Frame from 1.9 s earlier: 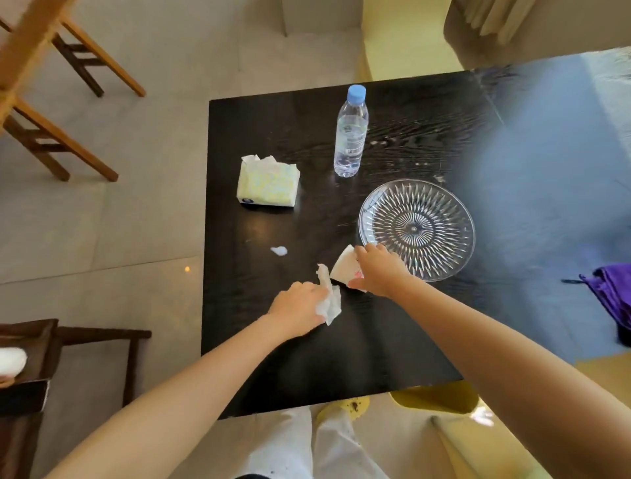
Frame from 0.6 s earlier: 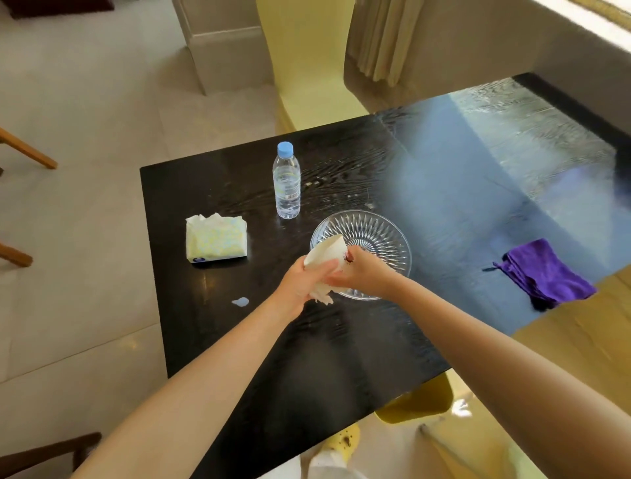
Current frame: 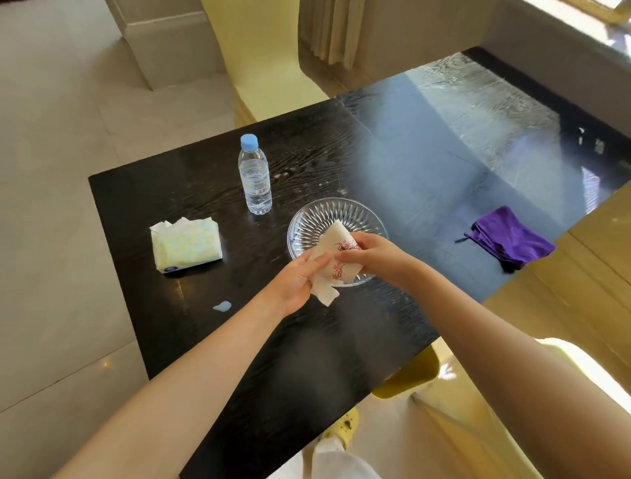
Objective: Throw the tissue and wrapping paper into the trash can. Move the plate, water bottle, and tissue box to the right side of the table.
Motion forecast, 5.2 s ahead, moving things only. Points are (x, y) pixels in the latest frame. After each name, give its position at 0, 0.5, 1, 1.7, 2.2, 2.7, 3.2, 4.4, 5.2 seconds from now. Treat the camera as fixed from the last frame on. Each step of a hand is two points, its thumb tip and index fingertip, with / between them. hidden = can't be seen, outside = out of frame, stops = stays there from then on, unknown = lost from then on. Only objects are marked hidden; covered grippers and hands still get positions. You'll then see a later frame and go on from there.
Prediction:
crumpled white tissue: (323, 288) (400, 312) (514, 358) (446, 371) (421, 358) (429, 379) (429, 379) hidden hidden
white paper wrapper with red print: (337, 252) (428, 281) (542, 343) (444, 352) (408, 365) (404, 376) (404, 376) hidden hidden
clear glass plate: (337, 240) (337, 240) (337, 240) (337, 240) (337, 240) (337, 240) (337, 240) (340, 242) (373, 216)
left hand: (329, 254)/(335, 247) (390, 265)/(406, 270) (449, 309)/(447, 306) (443, 318)/(434, 289) (442, 317)/(436, 289) (441, 317)/(435, 289) (438, 328)/(426, 307) (304, 250)/(282, 244) (337, 229)/(328, 219)
right hand: (333, 255)/(331, 250) (419, 281)/(414, 269) (519, 339)/(515, 328) (435, 352)/(441, 345) (406, 358)/(419, 353) (415, 364)/(422, 356) (476, 340)/(472, 333) (386, 238)/(388, 242) (419, 203)/(419, 200)

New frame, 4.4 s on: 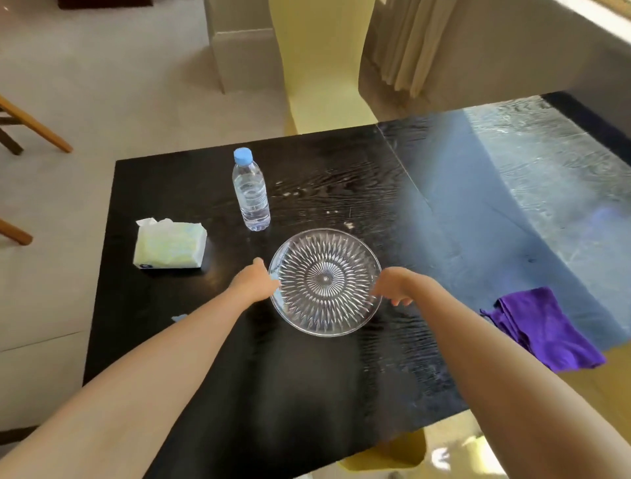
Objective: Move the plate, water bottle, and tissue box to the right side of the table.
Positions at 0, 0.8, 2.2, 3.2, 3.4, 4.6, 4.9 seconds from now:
clear glass plate: (325, 281) (375, 260) (491, 241) (493, 235) stops
water bottle with blue cap: (250, 193) (250, 193) (250, 193) (250, 193) (250, 193) (277, 205) (347, 198)
green-yellow tissue pack: (171, 245) (171, 245) (171, 245) (171, 245) (171, 245) (183, 245) (257, 214)
left hand: (278, 281)/(260, 268) (327, 266)/(321, 252) (457, 253)/(443, 238) (323, 225)/(313, 231) (250, 225)/(248, 232) (183, 265)/(191, 223) (261, 235)/(265, 195)
right hand: (375, 291)/(378, 295) (432, 257)/(431, 255) (535, 267)/(541, 260) (375, 215)/(370, 208) (316, 215)/(314, 206) (268, 198)/(276, 174) (344, 192)/(353, 171)

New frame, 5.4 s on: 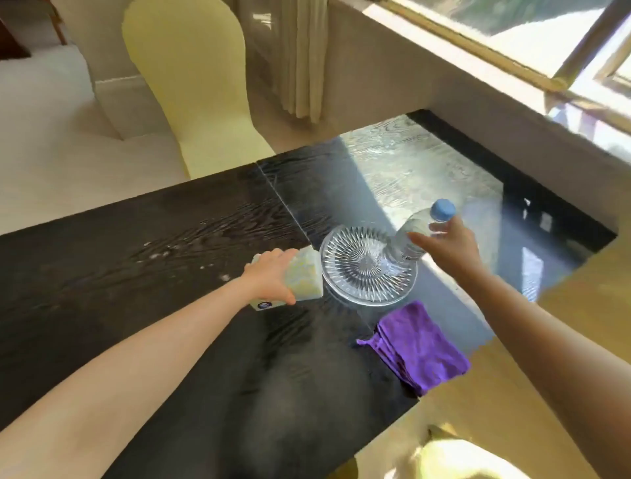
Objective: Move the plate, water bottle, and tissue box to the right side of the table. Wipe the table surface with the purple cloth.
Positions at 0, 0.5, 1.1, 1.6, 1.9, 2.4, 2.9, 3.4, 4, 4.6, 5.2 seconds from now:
water bottle with blue cap: (417, 235) (475, 255) (480, 245) (480, 245) (480, 245) (480, 245) (480, 245) hidden hidden hidden hidden
green-yellow tissue pack: (289, 278) (368, 283) (464, 302) (469, 304) (469, 304) (469, 304) (469, 304) hidden hidden hidden hidden
purple cloth: (418, 347) (418, 347) (418, 347) (409, 360) (410, 352) (413, 345) (321, 317) (96, 473) outside (55, 462) (47, 357)
left hand: (296, 303)/(298, 253) (374, 306)/(375, 263) (459, 320)/(469, 282) (459, 323)/(475, 284) (414, 329)/(433, 310) (402, 322)/(403, 317) (287, 332)/(292, 320) outside outside outside outside
right hand: (409, 234)/(430, 220) (472, 247)/(493, 238) (502, 273)/(502, 286) (444, 356)/(458, 360) (445, 361)/(453, 360) (452, 350)/(456, 350) (372, 322)/(365, 315) (92, 431)/(84, 442) (4, 464)/(0, 468) outside outside

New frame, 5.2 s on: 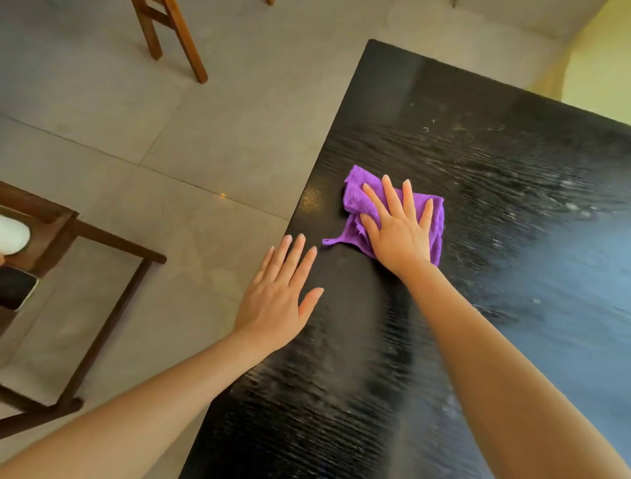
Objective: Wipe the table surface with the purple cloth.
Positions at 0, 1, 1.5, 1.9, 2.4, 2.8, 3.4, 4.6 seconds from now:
purple cloth: (392, 217) (449, 288) (377, 217) (442, 176) (343, 182) (470, 225) (385, 217) (358, 450)
left hand: (317, 285)/(306, 248) (317, 286)/(307, 248) (317, 283)/(303, 248) (320, 283)/(307, 247) (319, 282)/(305, 247) (319, 283)/(306, 244) (318, 284)/(308, 244) (288, 425)/(275, 350)
right hand: (364, 213)/(367, 184) (428, 297)/(423, 264) (350, 228)/(345, 198) (429, 186)/(434, 164) (329, 200)/(326, 174) (456, 245)/(458, 219) (359, 223)/(365, 205) (321, 473)/(340, 420)

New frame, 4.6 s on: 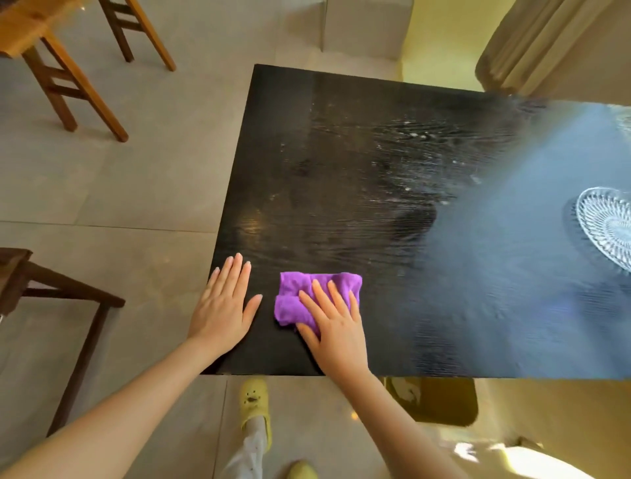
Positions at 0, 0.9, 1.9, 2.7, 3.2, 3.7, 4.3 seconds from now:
purple cloth: (317, 299) (313, 190) (265, 335) (396, 328) (619, 291) outside outside
left hand: (262, 292)/(241, 259) (260, 296)/(245, 267) (242, 314)/(244, 293) (373, 309)/(379, 298) (568, 250)/(554, 251) outside outside
right hand: (296, 320)/(301, 289) (292, 192)/(291, 181) (282, 326)/(284, 286) (436, 335)/(435, 314) outside outside outside

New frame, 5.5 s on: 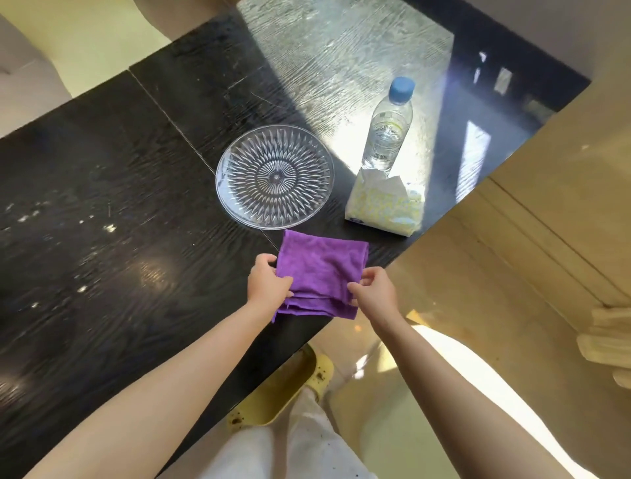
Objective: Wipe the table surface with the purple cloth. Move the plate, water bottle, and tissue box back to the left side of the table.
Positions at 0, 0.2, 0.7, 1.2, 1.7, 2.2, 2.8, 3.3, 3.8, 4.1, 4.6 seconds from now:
water bottle with blue cap: (388, 126) (388, 126) (388, 126) (388, 126) (388, 126) (388, 126) (353, 125) (157, 146) outside outside outside
green-yellow tissue pack: (385, 203) (385, 203) (385, 203) (385, 203) (385, 201) (353, 195) (246, 195) (106, 233) outside outside outside
purple cloth: (319, 275) (318, 276) (327, 283) (343, 271) (343, 274) (343, 274) (343, 274) (343, 274) hidden hidden hidden
left hand: (288, 278)/(276, 259) (280, 282)/(273, 264) (297, 282)/(281, 270) (299, 257)/(275, 242) (373, 196)/(354, 202) (341, 192)/(325, 187) (230, 195)/(222, 199) (76, 239)/(86, 240) outside outside outside
right hand: (350, 284)/(356, 275) (355, 293)/(355, 287) (356, 282)/(359, 278) (382, 230)/(389, 237) (402, 210)/(414, 209) (393, 138)/(427, 114) (337, 123)/(364, 99) (134, 147)/(155, 111) outside outside outside

